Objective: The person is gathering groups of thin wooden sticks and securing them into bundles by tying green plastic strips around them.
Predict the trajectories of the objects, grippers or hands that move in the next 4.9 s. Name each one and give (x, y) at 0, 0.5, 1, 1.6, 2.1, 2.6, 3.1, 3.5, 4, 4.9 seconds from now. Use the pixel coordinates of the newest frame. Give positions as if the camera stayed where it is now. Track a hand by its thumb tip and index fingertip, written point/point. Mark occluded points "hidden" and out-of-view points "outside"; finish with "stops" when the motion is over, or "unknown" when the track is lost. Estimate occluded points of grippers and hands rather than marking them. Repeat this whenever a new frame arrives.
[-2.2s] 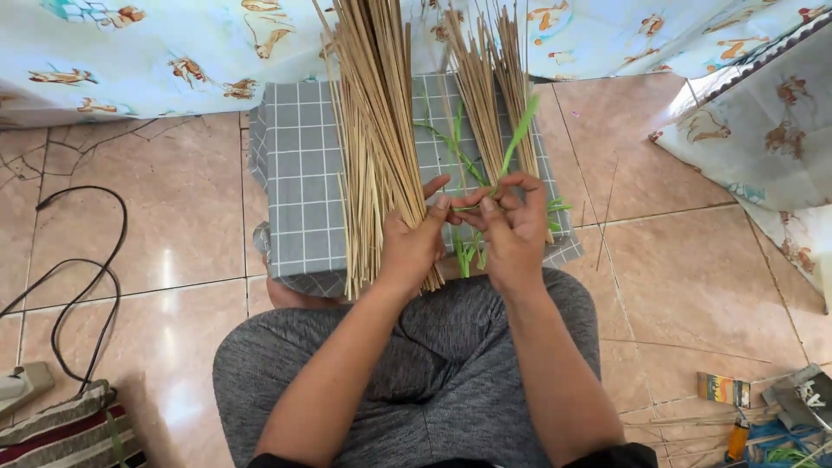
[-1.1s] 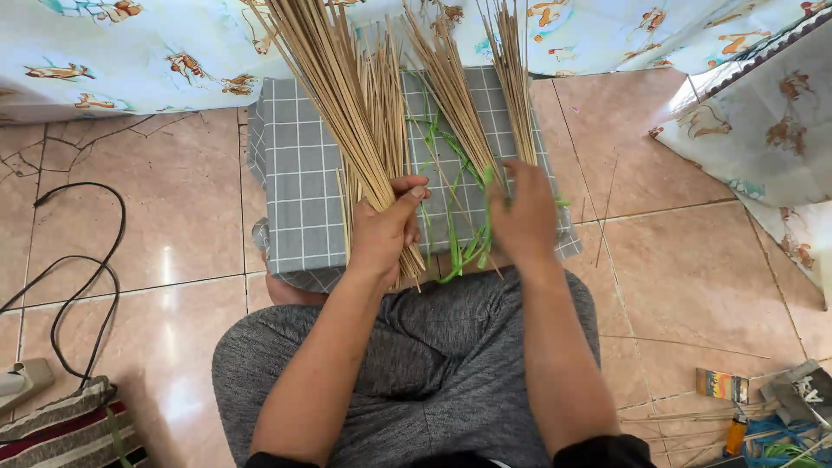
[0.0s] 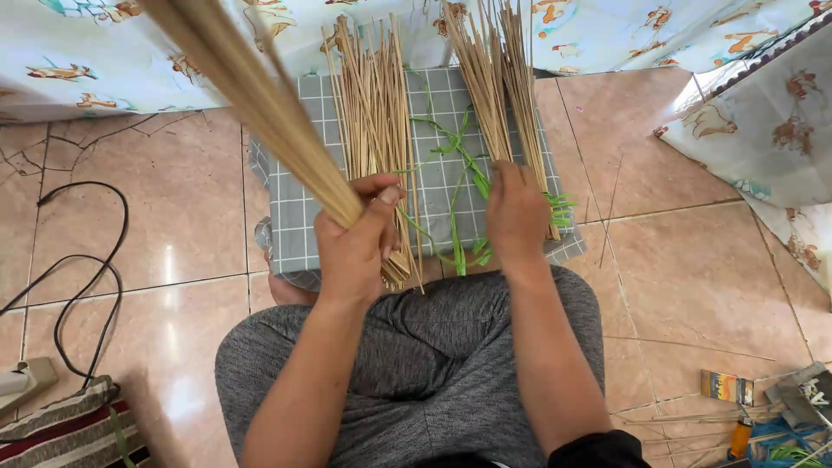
bundle of thin wooden sticks: (276, 114) (112, 279) (214, 127) (198, 116) (228, 121) (200, 137) (305, 123) (298, 114) (166, 208) (247, 274)
green plastic strip: (435, 244) (340, 251) (401, 259) (411, 250) (465, 170) (451, 306) (429, 342) (431, 339) (435, 341) (416, 314)
left hand: (388, 194)/(391, 180) (251, 216)/(235, 199) (346, 176)/(341, 162) (323, 167)/(318, 157) (326, 167)/(331, 160) (303, 172)/(340, 198) (416, 203)/(434, 213) (401, 223)/(289, 192) (378, 244)/(364, 256) (440, 252)/(421, 201)
right hand: (499, 177)/(492, 166) (497, 191)/(488, 180) (419, 252)/(413, 192) (424, 298)/(423, 218) (563, 180)/(555, 156) (442, 214)/(434, 198) (401, 276)/(392, 245) (409, 256)/(413, 250) (408, 273)/(415, 258) (433, 227)/(429, 205)

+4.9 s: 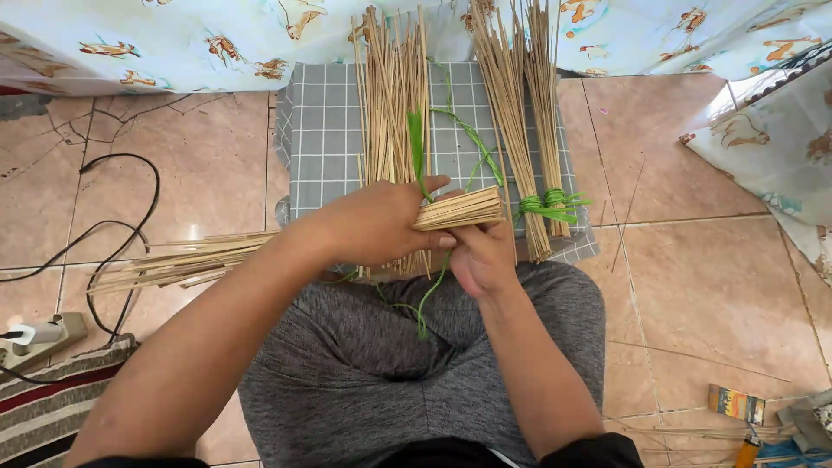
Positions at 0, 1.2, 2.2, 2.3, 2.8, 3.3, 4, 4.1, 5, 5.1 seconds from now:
bundle of thin wooden sticks: (266, 247) (240, 270) (272, 277) (270, 269) (230, 242) (203, 251) (217, 249) (220, 240) (246, 278) (267, 287)
green plastic strip: (426, 299) (434, 237) (467, 289) (451, 253) (453, 264) (421, 219) (414, 213) (424, 251) (461, 292) (467, 284)
left hand: (454, 239)/(439, 188) (424, 265)/(400, 259) (419, 264)/(416, 285) (405, 249)/(403, 263) (418, 255)/(410, 258) (379, 208)/(378, 215) (379, 202)/(380, 214) (393, 231)/(392, 245) (428, 280)/(420, 283) (430, 274)/(421, 274)
right hand: (449, 216)/(447, 193) (437, 249)/(429, 237) (454, 234)/(442, 229) (442, 272)/(428, 263) (504, 233)/(507, 224) (449, 310)/(447, 308) (463, 317)/(461, 321) (498, 289)/(490, 286) (473, 206)/(469, 201) (462, 234)/(448, 230)

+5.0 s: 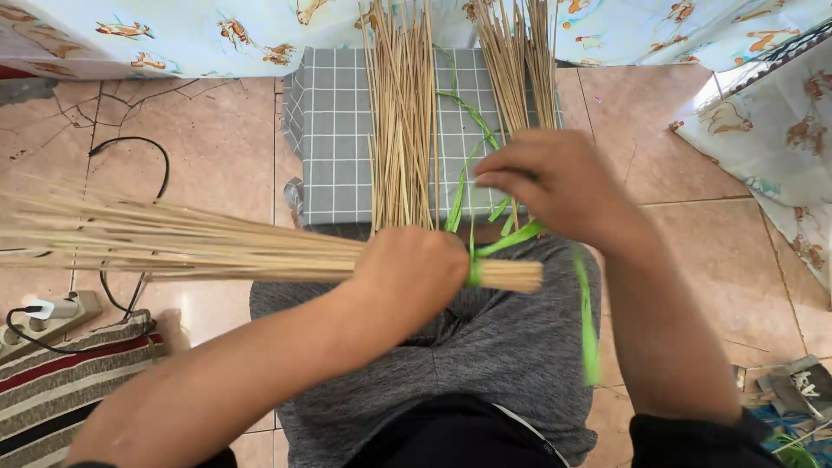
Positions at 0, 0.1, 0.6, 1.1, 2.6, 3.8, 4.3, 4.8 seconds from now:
bundle of thin wooden sticks: (266, 252) (289, 259) (264, 231) (255, 238) (404, 315) (403, 306) stops
green plastic strip: (473, 268) (478, 261) (472, 262) (448, 213) (446, 200) (444, 191) (451, 191) (444, 197)
left hand: (441, 257)/(432, 260) (444, 249)/(434, 250) (437, 250)/(428, 255) (409, 205)/(409, 220) (431, 193)/(429, 177) (448, 197)/(440, 179) (449, 196)/(450, 189) (435, 190)/(441, 206)
right hand: (486, 184)/(481, 181) (471, 215)/(458, 212) (533, 224)/(515, 221) (468, 298)/(469, 300) (449, 206)/(445, 199) (448, 193)/(450, 186) (460, 174)/(459, 181) (461, 188)/(470, 155)

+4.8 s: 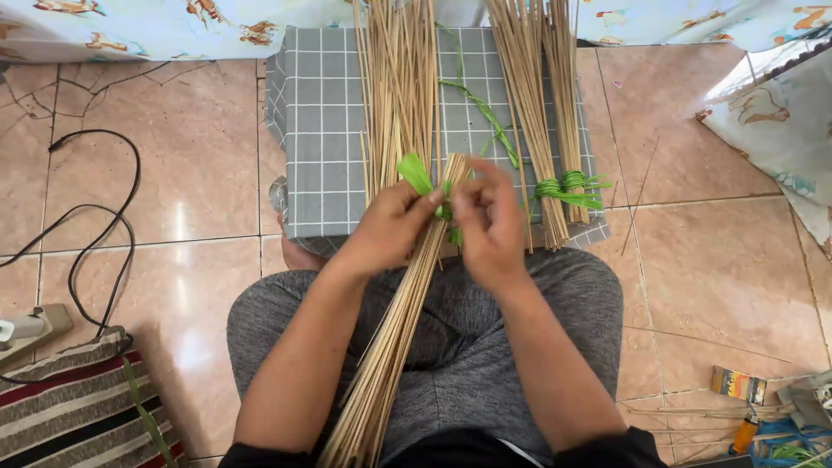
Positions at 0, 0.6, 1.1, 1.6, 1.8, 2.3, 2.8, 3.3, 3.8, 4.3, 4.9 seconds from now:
bundle of thin wooden sticks: (400, 319) (400, 316) (393, 315) (418, 308) (476, 236) (605, 107) (573, 88) (549, 106) stops
green plastic strip: (442, 202) (443, 211) (430, 207) (477, 197) (644, 187) (653, 252) (596, 170) (556, 198) (564, 193) stops
bundle of thin wooden sticks: (399, 107) (399, 107) (399, 107) (399, 107) (399, 107) (399, 107) (399, 107) (396, 135) (402, 123) (392, 112) (391, 111)
left hand: (432, 196)/(439, 213) (429, 188)/(430, 216) (404, 173)/(411, 184) (417, 187)/(413, 169) (343, 168)/(342, 137) (328, 156)/(336, 147) (373, 175)/(367, 165) (397, 183)/(356, 160) (422, 176)/(358, 140) (398, 183)/(360, 132) (386, 178)/(362, 130)
right hand: (461, 196)/(472, 159) (465, 204)/(461, 228) (473, 222)/(480, 248) (470, 217)/(467, 209) (627, 198)/(630, 172) (627, 245)/(650, 236) (579, 179)/(601, 154) (547, 195)/(544, 156) (416, 246)/(434, 197) (403, 251)/(404, 214) (390, 246)/(409, 204)

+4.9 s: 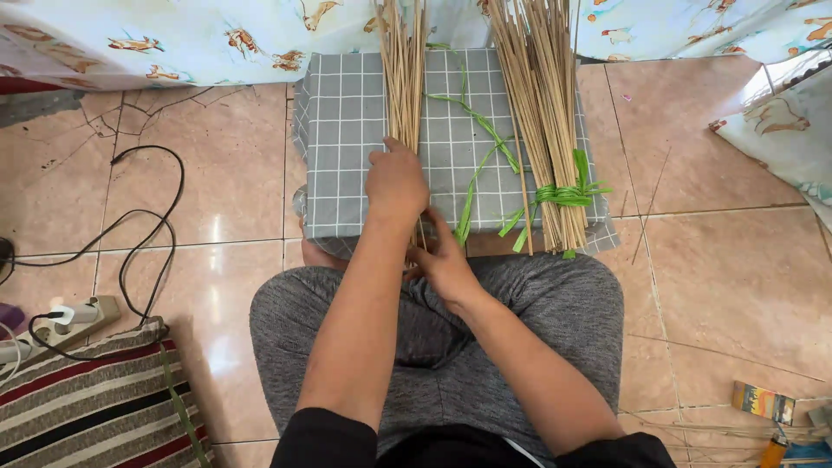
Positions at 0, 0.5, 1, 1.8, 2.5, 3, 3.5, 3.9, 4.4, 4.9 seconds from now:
bundle of thin wooden sticks: (406, 120) (406, 122) (385, 134) (512, 116) (429, 86) (445, 88) (455, 88) (449, 86) (453, 90) (372, 102)
left hand: (406, 186)/(384, 141) (414, 187)/(385, 133) (404, 170)/(385, 153) (469, 218)/(460, 170) (452, 180)/(447, 158) (459, 173)/(451, 147) (459, 167)/(455, 138) (458, 166)/(454, 148) (454, 168)/(453, 151) (454, 147)/(455, 160)
right hand: (406, 246)/(426, 209) (411, 243)/(422, 208) (436, 224)/(439, 192) (451, 140)/(466, 109) (408, 132)/(415, 117) (410, 132)/(427, 110) (413, 125)/(443, 74) (416, 124)/(428, 93) (417, 126)/(425, 106) (510, 141)/(524, 94)

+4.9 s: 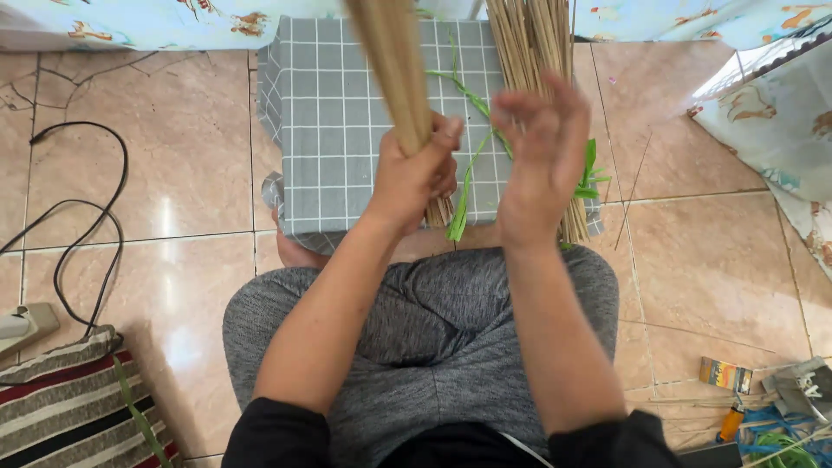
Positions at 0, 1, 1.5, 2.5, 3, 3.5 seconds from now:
bundle of thin wooden sticks: (399, 78) (279, 90) (336, 85) (339, 99) (303, 98) (232, 102)
left hand: (458, 129)/(456, 143) (399, 145)/(420, 186) (411, 148)/(405, 176) (423, 170)/(422, 215) (463, 191)/(478, 208) (429, 209)/(337, 196)
right hand: (528, 125)/(542, 71) (561, 210)/(487, 155) (537, 175)/(518, 135) (488, 192)/(497, 165) (441, 249)/(442, 239) (445, 246)/(446, 234)

